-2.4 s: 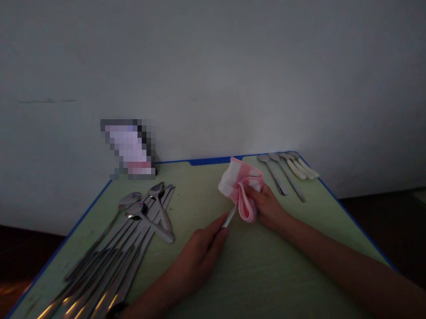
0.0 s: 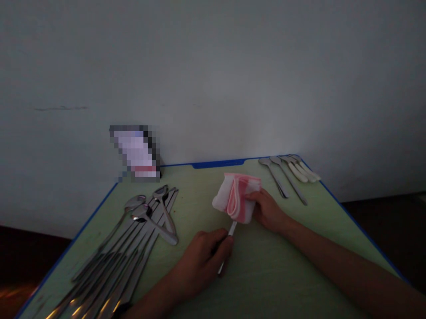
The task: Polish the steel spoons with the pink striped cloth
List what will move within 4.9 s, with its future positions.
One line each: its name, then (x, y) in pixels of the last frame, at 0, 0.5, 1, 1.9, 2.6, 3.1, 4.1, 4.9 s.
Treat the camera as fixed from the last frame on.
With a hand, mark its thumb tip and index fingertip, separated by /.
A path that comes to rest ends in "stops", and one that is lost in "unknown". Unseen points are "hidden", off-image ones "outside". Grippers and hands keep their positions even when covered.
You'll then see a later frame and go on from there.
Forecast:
left hand: (234, 238)/(227, 260) (235, 240)/(227, 258) (231, 243)/(226, 254) (232, 243)/(227, 254) (234, 246)/(229, 256) (234, 245)/(228, 258) (233, 243)/(232, 243) (230, 243)/(234, 209)
right hand: (245, 194)/(242, 190) (242, 193)/(237, 189) (249, 190)/(244, 188) (245, 184)/(240, 187) (248, 184)/(242, 183) (248, 181)/(242, 182) (245, 186)/(240, 186) (243, 188)/(238, 187)

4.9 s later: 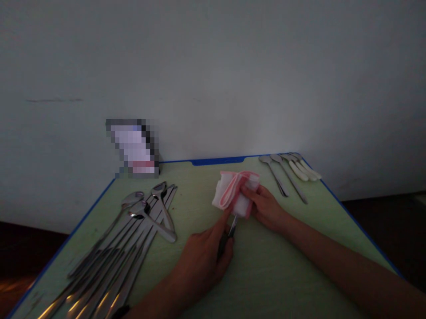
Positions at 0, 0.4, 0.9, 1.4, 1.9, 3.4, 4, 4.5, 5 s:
pink and white striped cloth: (236, 192) (238, 191) (237, 190) (237, 192) (243, 182) (244, 187) (244, 195) stops
long-handled steel spoon: (234, 224) (234, 225) (234, 223) (233, 222) (234, 213) (234, 219) (232, 222) (232, 218) (232, 214)
left hand: (229, 241)/(233, 208) (230, 240)/(240, 214) (228, 236)/(229, 204) (228, 236)/(231, 207) (228, 235)/(235, 226) (230, 242)/(240, 242) (229, 236)/(237, 241) (223, 233)/(231, 233) (220, 231)/(227, 230)
right hand: (242, 186)/(237, 185) (242, 189)/(238, 189) (246, 186)/(243, 185) (242, 190)/(239, 187) (253, 176)/(248, 177) (256, 176)/(248, 178) (245, 188)/(242, 187) (248, 184)/(242, 187) (253, 179)/(243, 185)

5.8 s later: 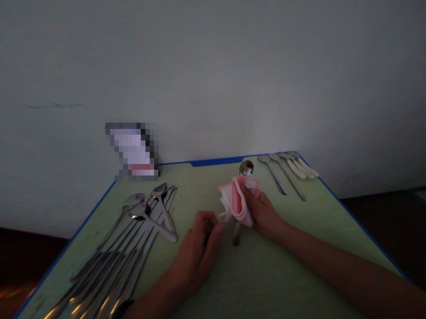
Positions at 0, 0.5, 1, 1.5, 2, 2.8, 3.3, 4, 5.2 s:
pink and white striped cloth: (239, 199) (249, 242) (253, 229) (272, 221) (258, 231) (270, 226) (266, 228) (245, 214) (246, 191)
long-handled steel spoon: (241, 207) (244, 232) (237, 215) (245, 210) (245, 214) (242, 212) (259, 227) (261, 221) (231, 222)
left hand: (220, 226)/(218, 229) (216, 214)/(224, 216) (208, 204)/(214, 212) (212, 205)/(218, 211) (214, 204)/(220, 212) (208, 208)/(208, 193) (233, 229)/(225, 203) (224, 218)/(225, 200) (231, 235)/(236, 239)
right hand: (241, 190)/(237, 199) (238, 238)/(246, 241) (244, 221)/(252, 222) (259, 215)/(265, 216) (248, 222)/(256, 224) (258, 217)/(260, 224) (256, 220)/(255, 227) (239, 203)/(236, 206) (247, 187)/(244, 183)

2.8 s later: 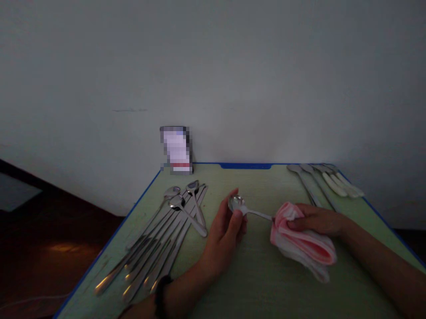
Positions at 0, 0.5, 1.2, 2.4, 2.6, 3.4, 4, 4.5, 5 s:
pink and white striped cloth: (301, 239) (296, 241) (275, 221) (275, 198) (271, 201) (277, 197) (278, 193) stops
long-handled steel spoon: (272, 219) (289, 238) (293, 232) (259, 227) (259, 226) (259, 225) (258, 221) (261, 226) (255, 217)
left hand: (240, 209)/(238, 195) (263, 234)/(255, 207) (253, 221)/(253, 204) (259, 240)/(263, 245) (258, 232)/(259, 243) (256, 229)/(261, 239) (254, 224)/(259, 218) (256, 232)/(263, 224) (251, 225)/(250, 243)
right hand: (288, 227)/(288, 236) (286, 230)/(283, 237) (270, 210)/(265, 212) (277, 194)/(273, 190) (277, 191)/(271, 189) (278, 197)/(271, 192) (299, 174)/(270, 179) (280, 193)/(275, 188) (293, 184)/(283, 187)

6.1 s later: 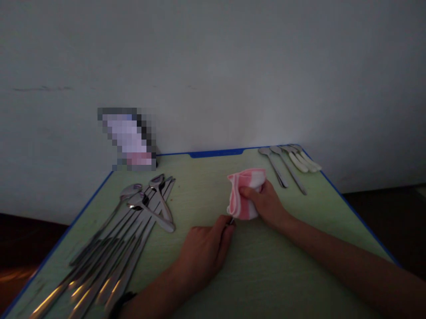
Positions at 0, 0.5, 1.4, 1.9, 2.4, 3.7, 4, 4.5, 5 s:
pink and white striped cloth: (245, 192) (246, 189) hidden hidden hidden (238, 186) stops
long-handled steel spoon: (232, 221) (234, 218) (224, 209) (235, 218) (228, 206) (229, 216) stops
left hand: (231, 228)/(233, 226) (232, 229)/(232, 229) (228, 217)/(233, 220) (234, 230)/(237, 238) (227, 218)/(234, 219) (231, 224)/(236, 227) (228, 219)/(235, 220) (231, 227)/(236, 231) (229, 223)/(236, 227)
right hand: (241, 189)/(243, 187) (248, 179)/(248, 184) unknown

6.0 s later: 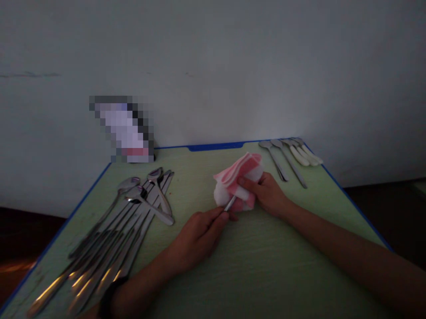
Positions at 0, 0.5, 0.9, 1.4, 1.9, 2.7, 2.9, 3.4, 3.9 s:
pink and white striped cloth: (238, 181) (237, 181) (242, 179) (237, 182) (244, 183) (243, 179) (249, 178) (235, 186) (244, 178)
long-handled steel spoon: (228, 206) (228, 206) (228, 206) (228, 209) (229, 207) (229, 207) (229, 206) (228, 207) (239, 206)
left hand: (229, 217)/(235, 223) (228, 215)/(227, 233) (229, 215)/(226, 233) (228, 218)/(226, 235) (227, 216)/(225, 234) (227, 216)/(226, 234) (227, 213)/(227, 232) (229, 212)/(229, 231) (234, 239)/(240, 240)
right hand: (241, 181)/(240, 186) (243, 178)/(242, 187) (252, 168)/(246, 189) (240, 186)/(235, 183) (252, 167)/(243, 183) (250, 170)/(254, 186) (256, 168)/(253, 186) (239, 181)/(245, 201) (254, 166)/(246, 177)

